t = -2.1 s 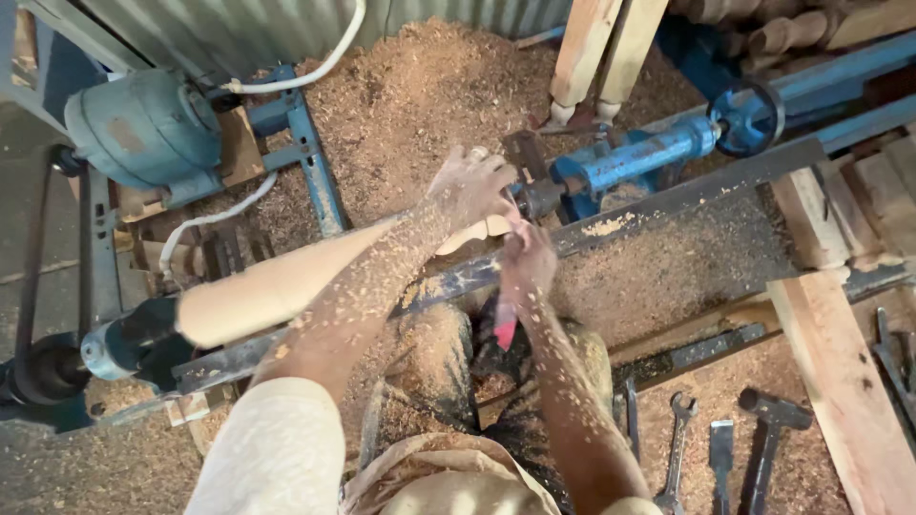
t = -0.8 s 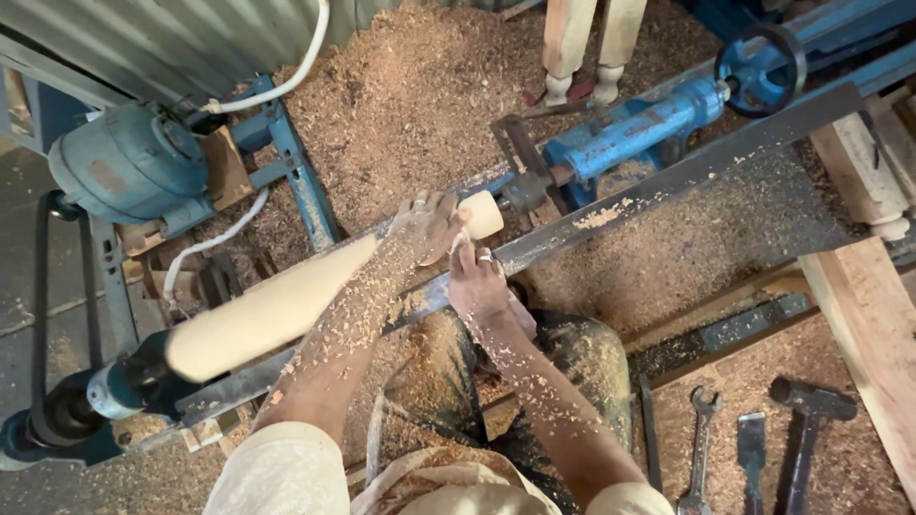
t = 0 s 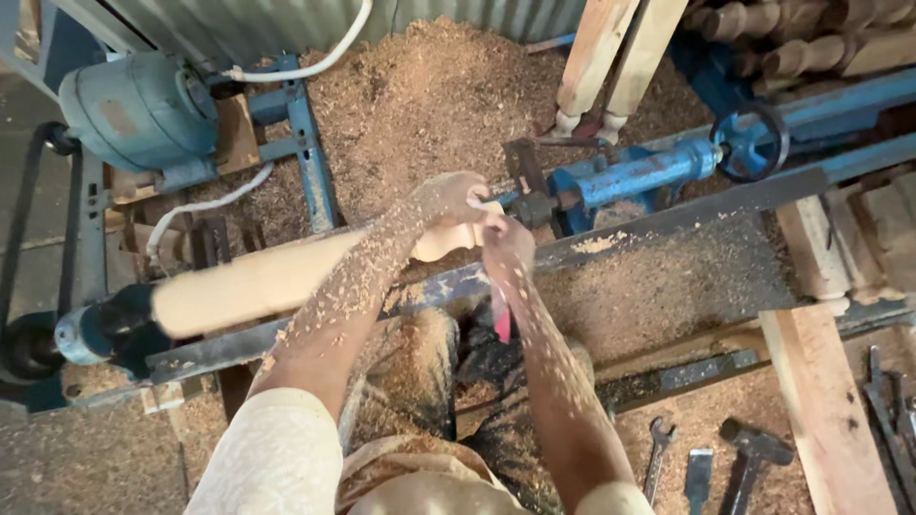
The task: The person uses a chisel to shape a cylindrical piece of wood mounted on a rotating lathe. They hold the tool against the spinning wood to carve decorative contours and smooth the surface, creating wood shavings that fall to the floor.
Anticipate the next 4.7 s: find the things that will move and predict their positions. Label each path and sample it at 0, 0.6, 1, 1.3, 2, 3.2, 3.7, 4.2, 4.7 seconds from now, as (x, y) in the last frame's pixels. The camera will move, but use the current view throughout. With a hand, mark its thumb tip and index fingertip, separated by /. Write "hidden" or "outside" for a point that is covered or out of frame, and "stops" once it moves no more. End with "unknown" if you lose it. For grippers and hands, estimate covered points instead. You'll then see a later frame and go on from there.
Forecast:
flat steel chisel with red end: (497, 279) (489, 284) (491, 285) (495, 286) (480, 342) (459, 303) (459, 306) (463, 296) (463, 294)
left hand: (489, 219)/(483, 198) (479, 219)/(480, 204) (483, 218)/(488, 202) (496, 208)/(496, 195) (491, 164)/(463, 181) (484, 208)/(446, 236) (464, 228)/(463, 223) (481, 223)/(475, 214) (486, 233)/(473, 220)
right hand: (485, 226)/(489, 226) (485, 235)/(499, 244) (491, 234)/(496, 235) (501, 238)/(508, 250) (487, 291)/(478, 294) (467, 262)/(462, 257) stops

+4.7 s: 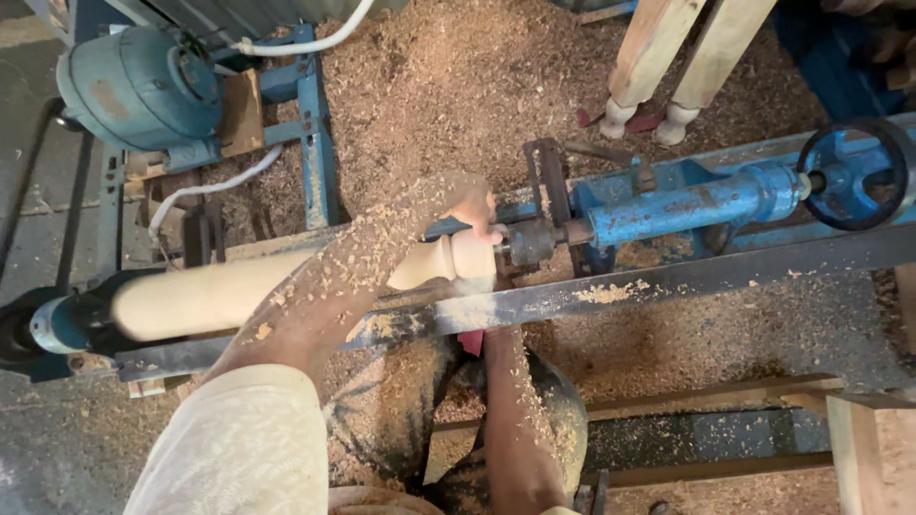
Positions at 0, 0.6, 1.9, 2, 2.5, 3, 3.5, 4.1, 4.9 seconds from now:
flat steel chisel with red end: (471, 303) (467, 302) (472, 293) (471, 289) (478, 299) (481, 291) (486, 337) (482, 299) (467, 304)
left hand: (489, 247)/(480, 228) (459, 245)/(454, 229) (487, 241)/(474, 224) (492, 237)/(474, 217) (470, 245)/(471, 226) (495, 228)/(469, 215) (476, 195)/(487, 201) (482, 224)/(487, 216) (484, 214)/(486, 210)
right hand: (476, 264)/(472, 257) (478, 264)/(474, 257) (485, 264)/(480, 257) (485, 265)/(481, 257) (489, 264)/(483, 257) (490, 264)/(485, 258) (482, 303)/(484, 296) (480, 267)/(488, 267) (474, 256)/(486, 261)

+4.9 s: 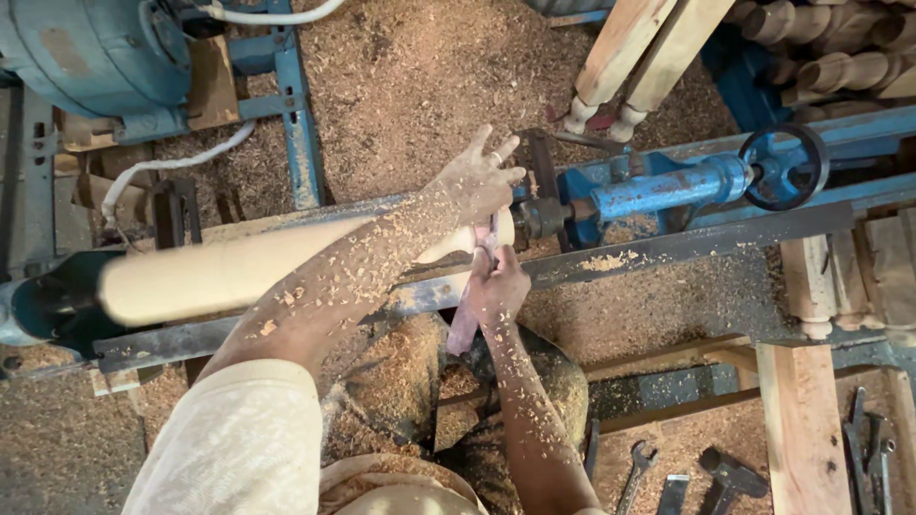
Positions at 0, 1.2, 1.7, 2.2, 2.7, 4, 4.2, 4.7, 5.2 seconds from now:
flat steel chisel with red end: (471, 293) (473, 282) (487, 295) (492, 290) (483, 303) (487, 291) (490, 290) (489, 294) (493, 269)
left hand: (492, 210)/(491, 206) (502, 223)/(486, 190) (471, 228)/(477, 213) (482, 209)/(481, 206) (467, 235)/(470, 211) (477, 229)/(489, 214) (470, 234)/(481, 211) (477, 220)/(481, 198) (532, 180)/(518, 163)
right hand: (480, 248)/(490, 254) (445, 285)/(478, 249) (451, 282)/(475, 247) (469, 272)/(479, 247) (476, 265)/(469, 260) (462, 272)/(479, 239) (457, 272)/(477, 240) (453, 274)/(467, 250) (497, 256)/(500, 230)

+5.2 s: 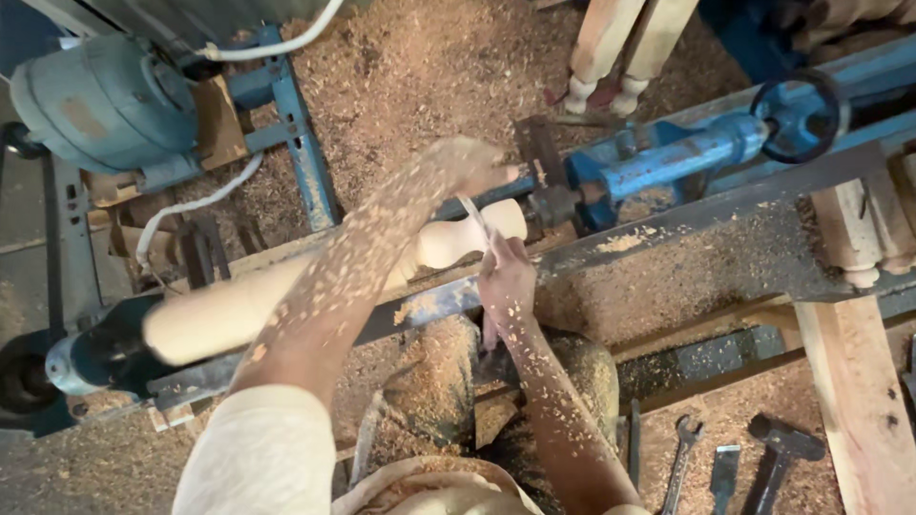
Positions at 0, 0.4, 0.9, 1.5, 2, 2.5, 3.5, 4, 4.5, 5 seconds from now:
flat steel chisel with red end: (488, 265) (500, 231) (516, 509) outside outside outside stops
long dark flat chisel: (634, 443) (634, 443) (634, 443) (634, 443) (634, 443) (650, 491) outside outside outside (228, 511)
narrow dark pointed chisel: hidden hidden (649, 483) (649, 483) (649, 483) (655, 431) outside stops
left hand: (514, 172)/(499, 158) (534, 117)/(513, 92) (137, 498)/(131, 463) (222, 513)/(219, 501) (242, 494)/(234, 474) (173, 498)/(150, 492) (184, 461)/(188, 434) (163, 506)/(159, 473) (272, 414)/(298, 401) (273, 393)/(295, 388)
right hand: (493, 252)/(492, 226) (515, 201)/(511, 201) (515, 473)/(537, 450) outside outside (650, 444)/(697, 446) outside outside (284, 478)/(281, 467) (283, 506)/(291, 497)

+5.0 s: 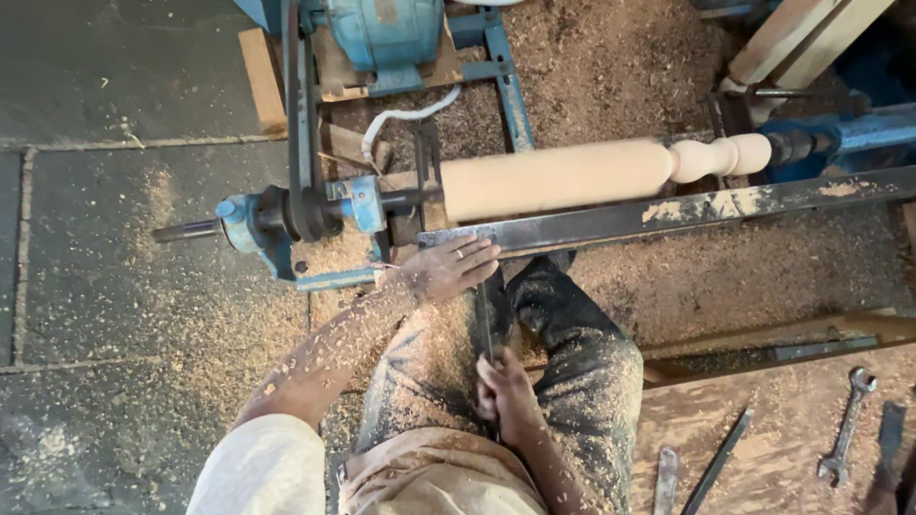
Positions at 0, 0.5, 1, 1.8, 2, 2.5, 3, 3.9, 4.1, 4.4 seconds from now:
long dark flat chisel: (487, 329) (483, 316) (489, 318) (485, 322) (486, 317) (497, 318) (505, 312) (490, 315) (496, 318) (499, 320)
left hand: (464, 271)/(497, 263) (468, 264)/(490, 248) (464, 267)/(486, 245) (480, 268)/(504, 250) (472, 268)/(496, 246) (481, 263)/(496, 246) (481, 259)/(499, 245) (487, 263)/(514, 245) (486, 258)/(517, 245) (479, 268)/(506, 250)
right hand: (482, 361)/(482, 359) (478, 361)/(489, 327) (491, 358)/(496, 321) (480, 363)/(492, 329) (485, 360)/(494, 324) (497, 357)/(500, 321) (513, 350)/(513, 311) (484, 356)/(495, 325) (494, 357)/(503, 324) (501, 354)/(507, 320)

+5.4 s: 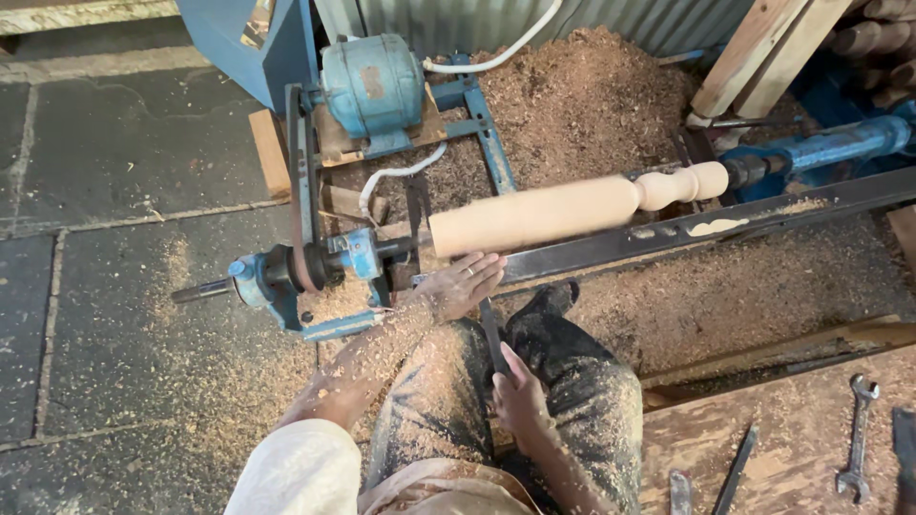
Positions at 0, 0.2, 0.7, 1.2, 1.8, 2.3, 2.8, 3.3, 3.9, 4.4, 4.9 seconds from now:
long dark flat chisel: (492, 338) (486, 341) (491, 337) (493, 334) (496, 338) (504, 336) (511, 336) (502, 341) (518, 337) (522, 331) (506, 336)
left hand: (473, 288)/(499, 271) (476, 287)/(503, 273) (473, 282)/(496, 268) (470, 283)/(496, 265) (484, 291)/(509, 270) (485, 291)/(504, 269) (484, 288)/(504, 267) (503, 294)/(526, 274) (504, 287)/(525, 266) (493, 286)/(512, 262) (490, 291)/(511, 266)
right hand: (495, 379)/(500, 346) (480, 382)/(494, 352) (493, 378)/(498, 346) (499, 372)/(503, 340) (491, 376)/(501, 347) (505, 375)/(509, 343) (516, 371)/(518, 339) (496, 375)/(506, 346) (518, 376)/(522, 344) (529, 365)/(526, 332) (506, 371)/(508, 342)

